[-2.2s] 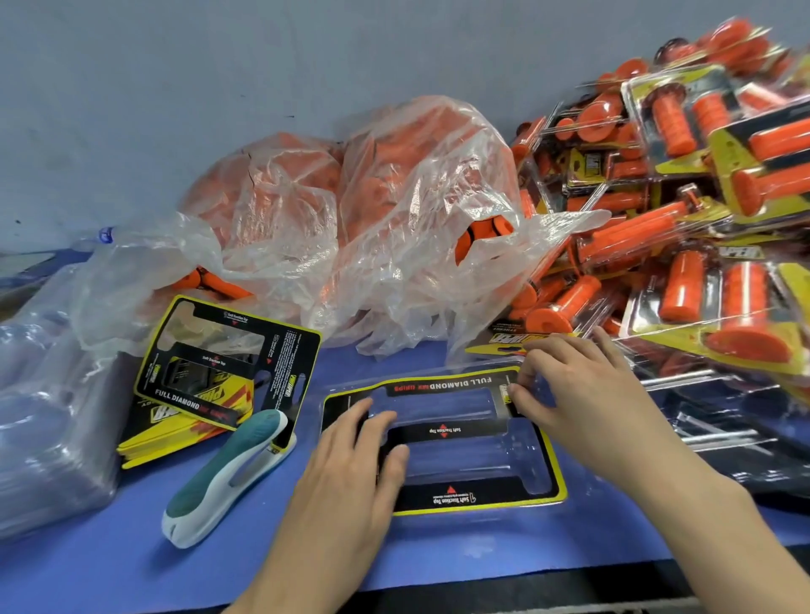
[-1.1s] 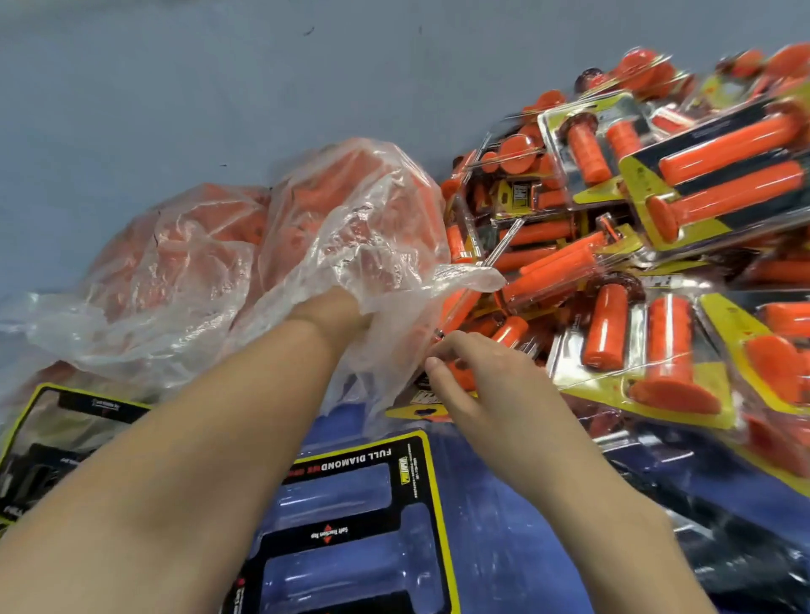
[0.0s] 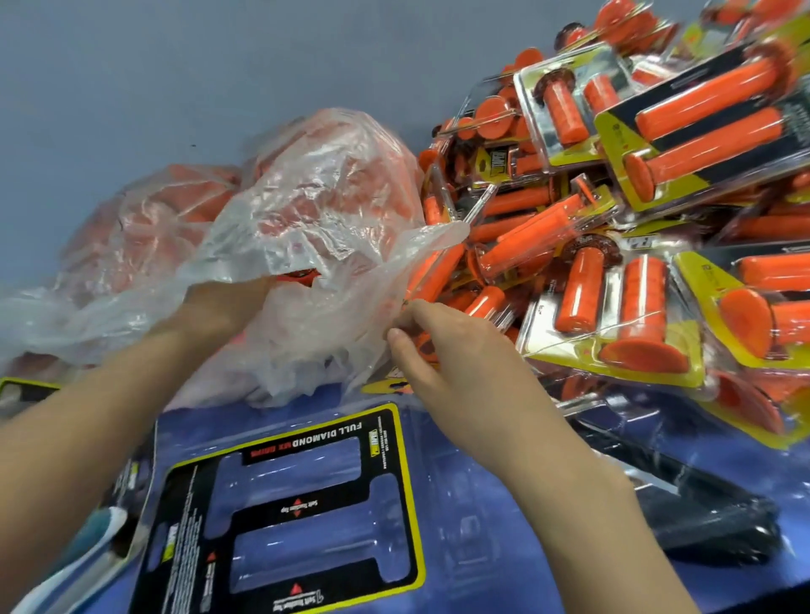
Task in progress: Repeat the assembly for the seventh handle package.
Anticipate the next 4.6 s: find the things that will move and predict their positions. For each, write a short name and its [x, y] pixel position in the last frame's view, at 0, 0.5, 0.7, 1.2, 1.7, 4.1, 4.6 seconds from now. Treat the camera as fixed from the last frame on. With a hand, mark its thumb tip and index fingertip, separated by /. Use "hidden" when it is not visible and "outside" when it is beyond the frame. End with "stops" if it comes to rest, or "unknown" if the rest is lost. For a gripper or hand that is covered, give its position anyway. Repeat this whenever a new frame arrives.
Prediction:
orange handlebar grip: hidden [248, 358] [200, 395] [157, 421] [87, 423] [270, 476] [270, 476]
left hand: [294, 275]/[266, 289] [70, 439]/[73, 345] [107, 445]/[128, 412] [85, 480]/[59, 437] outside/[12, 451] unknown
right hand: [389, 329]/[387, 337] [194, 375]/[204, 338] [171, 413]/[178, 368] [151, 455]/[156, 417] [153, 471]/[160, 420] [337, 354]/[317, 354] [333, 344]/[317, 350]

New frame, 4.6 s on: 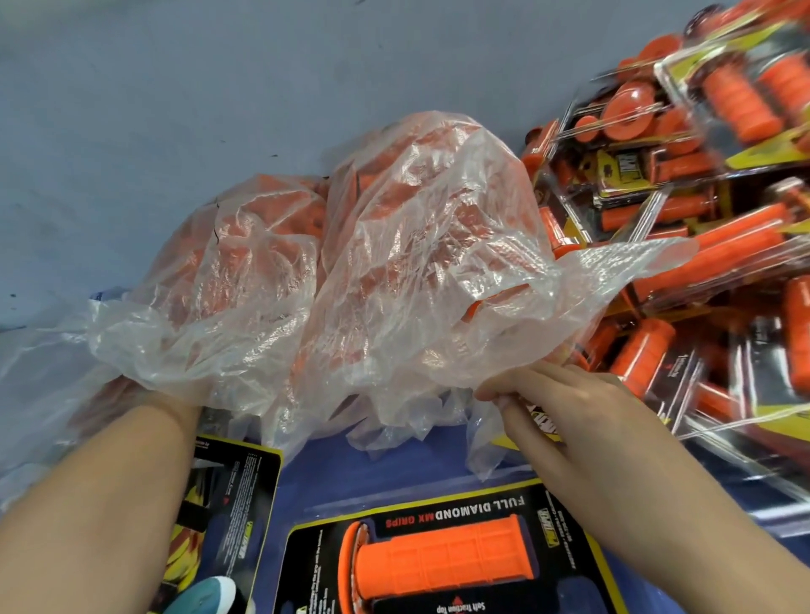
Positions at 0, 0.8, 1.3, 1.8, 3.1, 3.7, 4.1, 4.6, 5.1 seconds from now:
clear blister package with black and yellow card: [443, 576] [443, 576] [443, 576] [443, 576] [454, 579] [432, 591] [437, 558] [444, 541] [403, 579]
orange handlebar grip: [437, 562] [437, 562] [437, 562] [437, 562] [437, 562] [437, 562] [421, 554] [430, 538] [418, 596]
orange handlebar grip: hidden [91, 466] [311, 485] [376, 574] outside outside [489, 613] [498, 604] outside
right hand: [505, 398]/[477, 401] [353, 505]/[327, 426] [372, 526]/[350, 458] [459, 554]/[396, 469] outside outside outside outside outside

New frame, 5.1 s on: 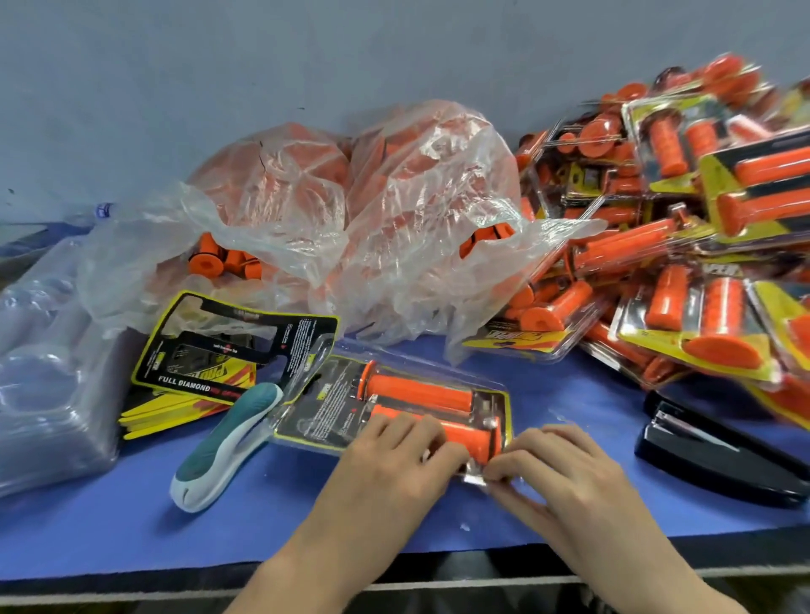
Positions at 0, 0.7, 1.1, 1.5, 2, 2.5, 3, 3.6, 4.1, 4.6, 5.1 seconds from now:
clear blister package with black and yellow card: [395, 411] [401, 426] [401, 421] [445, 422] [456, 455] [444, 452] [444, 452] [464, 454] [463, 434] [487, 446] [487, 449]
orange handlebar grip: [416, 392] [427, 406] [421, 399] [452, 396] [433, 415] [406, 414] [410, 424] [439, 445] [474, 448] [488, 458] [484, 458]
orange handlebar grip: [443, 434] [438, 455] [447, 445] [495, 427] [502, 422] [466, 403] [461, 405] [452, 401] [429, 407] [438, 432] [438, 432]
left hand: [440, 457]/[452, 460] [449, 485]/[444, 487] [449, 473]/[452, 476] [394, 459]/[387, 467] [368, 474]/[383, 462] [373, 461]/[385, 476] [366, 463]/[405, 477] [411, 457]/[413, 461] [440, 462]/[448, 477] [426, 505]/[426, 517] [395, 478]/[386, 477]
right hand: [490, 467]/[499, 475] [499, 482]/[506, 485] [485, 478]/[498, 485] [534, 457]/[526, 448] [488, 472]/[463, 476] [501, 512]/[460, 482] [488, 521]/[453, 506] [538, 495]/[507, 509] [523, 466]/[527, 480] [456, 499]/[460, 514] [463, 500]/[474, 520]

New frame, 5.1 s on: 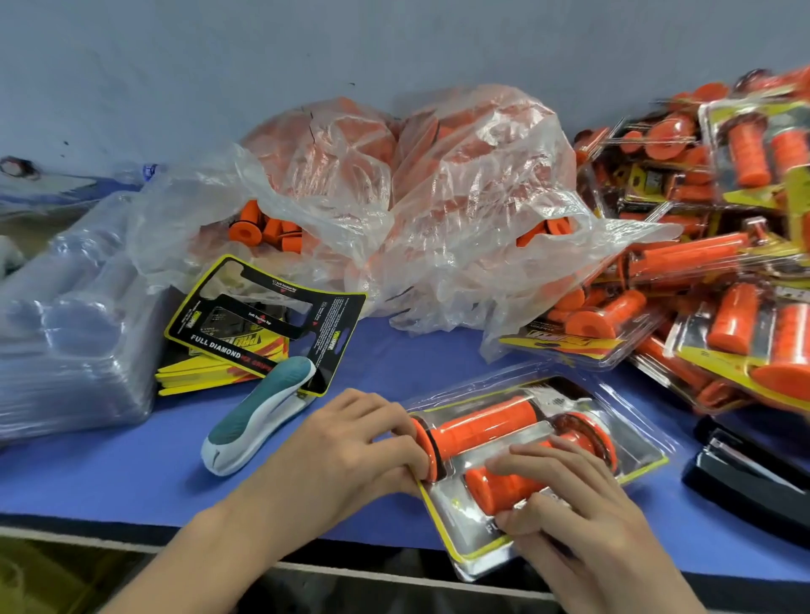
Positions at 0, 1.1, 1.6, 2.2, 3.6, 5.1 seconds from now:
clear blister package with black and yellow card: [532, 456] [520, 459] [482, 447] [459, 469] [459, 395] [462, 401]
orange handlebar grip: [534, 466] [537, 459] [508, 441] [491, 461] [476, 371] [478, 377]
orange handlebar grip: [475, 430] [467, 439] [443, 446] [438, 495] [466, 413] [457, 413]
teal and white stapler: [259, 415] [259, 415] [259, 415] [259, 415] [239, 392] [439, 484]
left hand: [429, 472]/[419, 469] [416, 462]/[401, 466] [432, 509]/[398, 504] [422, 557]/[413, 582] [260, 364]/[263, 386] [461, 437]/[455, 494]
right hand: [504, 506]/[510, 528] [464, 554]/[477, 536] [486, 532]/[471, 547] [509, 557]/[505, 581] [489, 471]/[464, 443] [468, 469]/[483, 466]

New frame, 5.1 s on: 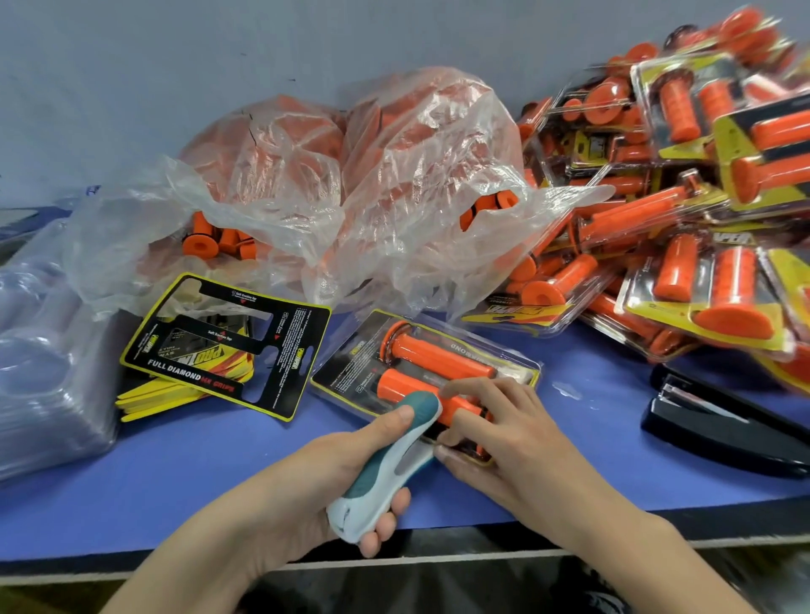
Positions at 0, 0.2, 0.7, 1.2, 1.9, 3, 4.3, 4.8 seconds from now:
clear blister package with black and yellow card: [424, 384] [426, 385] [429, 377] [430, 376] [440, 388] [470, 421] [429, 420] [436, 371]
orange handlebar grip: [437, 358] [439, 359] [443, 358] [447, 355] [456, 366] [461, 382] [391, 404] [432, 374]
orange handlebar grip: [420, 396] [422, 397] [420, 392] [437, 389] [459, 404] [535, 391] [415, 362] [413, 342]
teal and white stapler: [385, 466] [385, 473] [385, 480] [305, 450] [227, 411] stops
left hand: [419, 418]/[425, 474] [422, 420]/[423, 476] [425, 423]/[426, 480] [347, 405]/[330, 473] [351, 429]/[348, 383] [396, 482]/[431, 466] [387, 450]/[399, 466] [421, 413]/[421, 390]
right hand: [435, 448]/[451, 443] [436, 452]/[453, 446] [439, 456]/[418, 401] [449, 427]/[438, 415] [476, 435]/[491, 445] [466, 465]/[454, 453] [571, 428]/[485, 404] [525, 415]/[520, 423]

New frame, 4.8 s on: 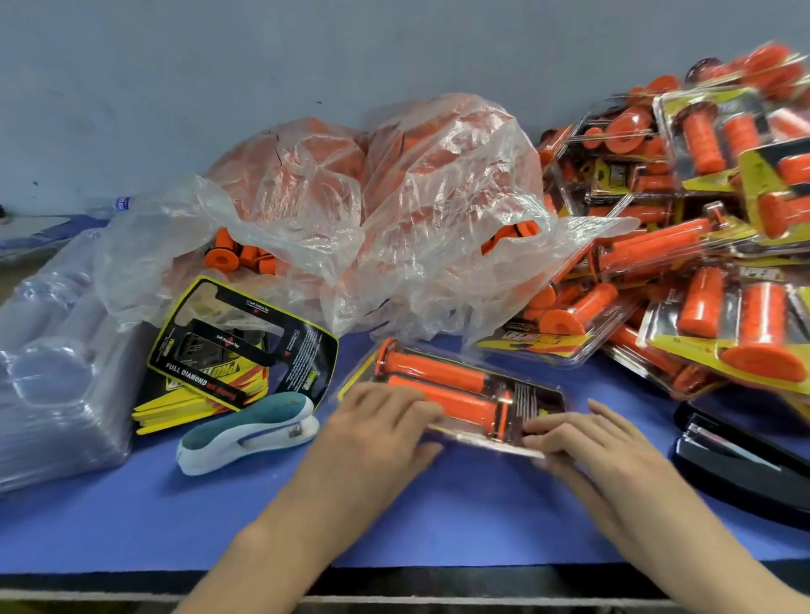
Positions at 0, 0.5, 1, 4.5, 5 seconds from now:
clear blister package with black and yellow card: [453, 399] [512, 413] [484, 419] [444, 417] [439, 405]
orange handlebar grip: [449, 403] [503, 414] [484, 429] [419, 419] [420, 405]
orange handlebar grip: [430, 368] [461, 387] [451, 391] [423, 376] [423, 372]
left hand: [437, 443]/[437, 418] [416, 455]/[416, 457] [388, 451]/[388, 452] unknown
right hand: [545, 451]/[538, 458] [466, 454]/[454, 449] [522, 442]/[541, 464] [507, 490]/[485, 430] unknown

